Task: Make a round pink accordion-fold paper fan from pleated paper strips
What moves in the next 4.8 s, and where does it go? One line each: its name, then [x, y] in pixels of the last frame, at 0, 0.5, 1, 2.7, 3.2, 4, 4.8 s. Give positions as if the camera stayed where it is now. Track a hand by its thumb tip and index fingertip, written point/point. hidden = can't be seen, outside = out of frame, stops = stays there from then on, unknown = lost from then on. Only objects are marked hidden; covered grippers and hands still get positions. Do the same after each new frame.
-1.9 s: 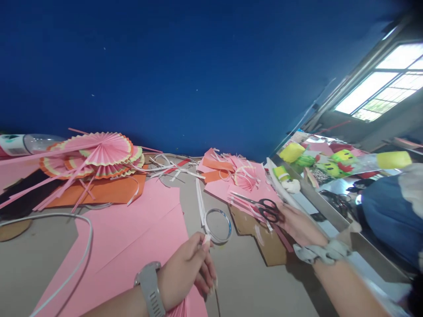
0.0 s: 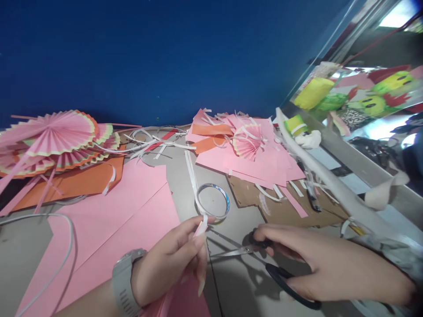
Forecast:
black-handled scissors: [254, 252] [255, 248] [246, 243] [237, 233] [236, 230] [234, 227] [235, 233]
pink pleated paper strip with yellow edges: [185, 277] [180, 277] [179, 275] [192, 265] stops
left hand: [204, 232]/[213, 218] [202, 228]/[209, 214] [203, 230]/[211, 219] [203, 221]/[208, 211] [202, 218]/[208, 209] [202, 220]/[208, 210] [203, 221]/[210, 213]
right hand: [291, 278]/[262, 253] [292, 277]/[261, 250] [279, 269]/[252, 242] [253, 239]/[246, 238] [252, 233]/[244, 233] [250, 228]/[242, 227] [249, 233]/[240, 231]

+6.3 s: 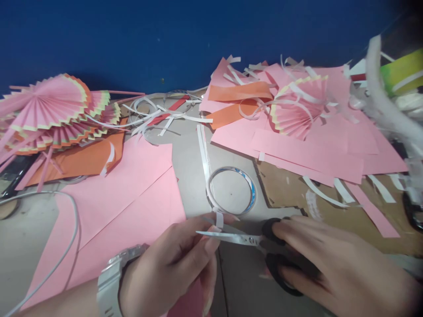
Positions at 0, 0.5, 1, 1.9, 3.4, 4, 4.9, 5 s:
black-handled scissors: [259, 241] [258, 242] [256, 240] [313, 171] [305, 168] stops
pink pleated paper strip with yellow edges: [191, 292] [192, 292] [191, 291] [165, 311] outside [166, 316] outside outside
left hand: [215, 234]/[227, 214] [215, 236]/[227, 215] [214, 233]/[228, 212] [214, 234]/[231, 212] [221, 246]/[244, 229] [221, 241]/[233, 211] [222, 245]/[240, 220] [221, 245]/[238, 216]
right hand: [283, 249]/[276, 245] [278, 256]/[272, 246] [277, 250]/[270, 246] [325, 187]/[334, 180] [227, 232]/[223, 230] [247, 220]/[229, 217] [235, 224]/[228, 228] [241, 220]/[234, 223]

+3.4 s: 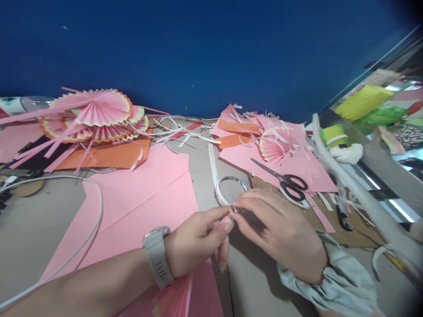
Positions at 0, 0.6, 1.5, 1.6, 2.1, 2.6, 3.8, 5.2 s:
roll of double-sided tape: [232, 191] [232, 191] [232, 191] [232, 191] [232, 191] [232, 190] [230, 212] [258, 176]
pink pleated paper strip with yellow edges: [188, 278] [189, 278] [189, 279] [189, 279] [189, 280] [186, 254] [194, 268] [188, 270]
left hand: [233, 222]/[247, 216] [233, 220]/[238, 206] [234, 222]/[243, 211] [234, 222]/[242, 209] [233, 221]/[241, 208] [214, 196]/[225, 189] [216, 207]/[224, 196] [230, 218]/[218, 189]
right hand: [239, 212]/[236, 210] [251, 205]/[239, 204] [243, 208]/[240, 209] [247, 205]/[243, 206] [265, 191]/[266, 206] [241, 203]/[236, 207] [248, 197]/[253, 214] [228, 203]/[233, 216]

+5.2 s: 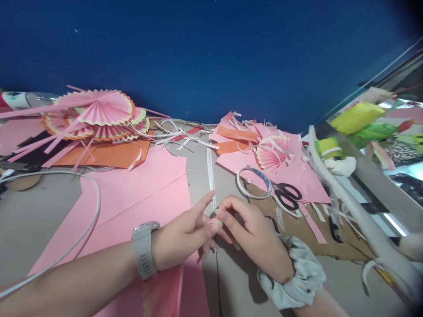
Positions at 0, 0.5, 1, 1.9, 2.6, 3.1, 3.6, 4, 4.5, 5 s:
pink pleated paper strip with yellow edges: [178, 273] [211, 215] [207, 219] [209, 221] [209, 223] [210, 224] [211, 223] stops
left hand: [223, 223]/[214, 194] [221, 212]/[222, 231] [218, 225]/[233, 220] [220, 220]/[237, 228] [223, 224]/[240, 233] [222, 226]/[240, 235] [218, 225]/[237, 235] [220, 224]/[238, 233] [219, 224]/[237, 233] [217, 224]/[237, 228]
right hand: [223, 208]/[226, 221] [225, 220]/[217, 214] [218, 215]/[210, 206] [223, 217]/[214, 210] [225, 222]/[215, 215] [225, 224]/[215, 217] [224, 225]/[215, 216] [225, 221]/[214, 214] stops

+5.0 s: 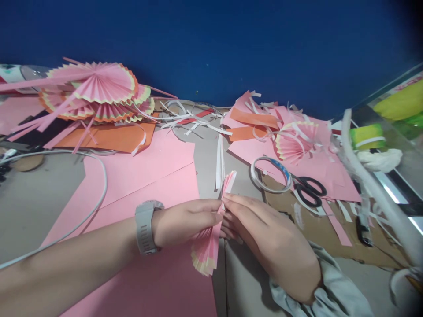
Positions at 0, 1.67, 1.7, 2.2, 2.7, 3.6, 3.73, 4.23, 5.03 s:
pink pleated paper strip with yellow edges: [221, 213] [221, 217] [221, 217] [223, 219] [224, 221] [229, 237] [237, 223] [252, 202] [228, 216]
left hand: [228, 218]/[252, 224] [230, 218]/[245, 232] [230, 218]/[245, 232] [230, 219]/[244, 230] [231, 222]/[247, 228] [221, 224]/[246, 262] [220, 201]/[249, 216] [197, 167]/[221, 179] [234, 207]/[230, 221]
right hand: [236, 216]/[224, 203] [237, 213]/[224, 203] [237, 214]/[225, 204] [238, 213]/[226, 205] [379, 177]/[355, 150] [268, 242]/[260, 223] [287, 231]/[279, 212] [271, 232]/[298, 227] [232, 237]/[240, 221]

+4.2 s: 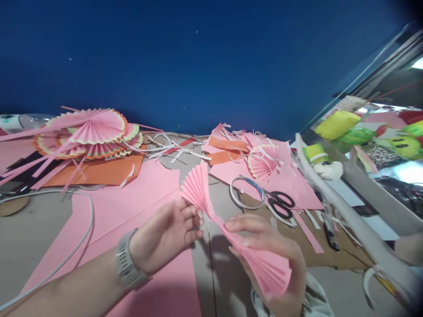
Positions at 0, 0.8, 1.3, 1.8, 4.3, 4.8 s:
pink pleated paper strip with yellow edges: [221, 224] [206, 239] [211, 246] [211, 254] [202, 297] [211, 243]
left hand: [177, 197]/[199, 205] [210, 230]/[211, 243] [214, 239]/[220, 252] [217, 253]/[212, 267] unknown
right hand: [239, 249]/[249, 241] [212, 259]/[213, 242] [212, 249]/[214, 245] [247, 263]/[240, 227] outside/[216, 307] [223, 253]/[228, 244]

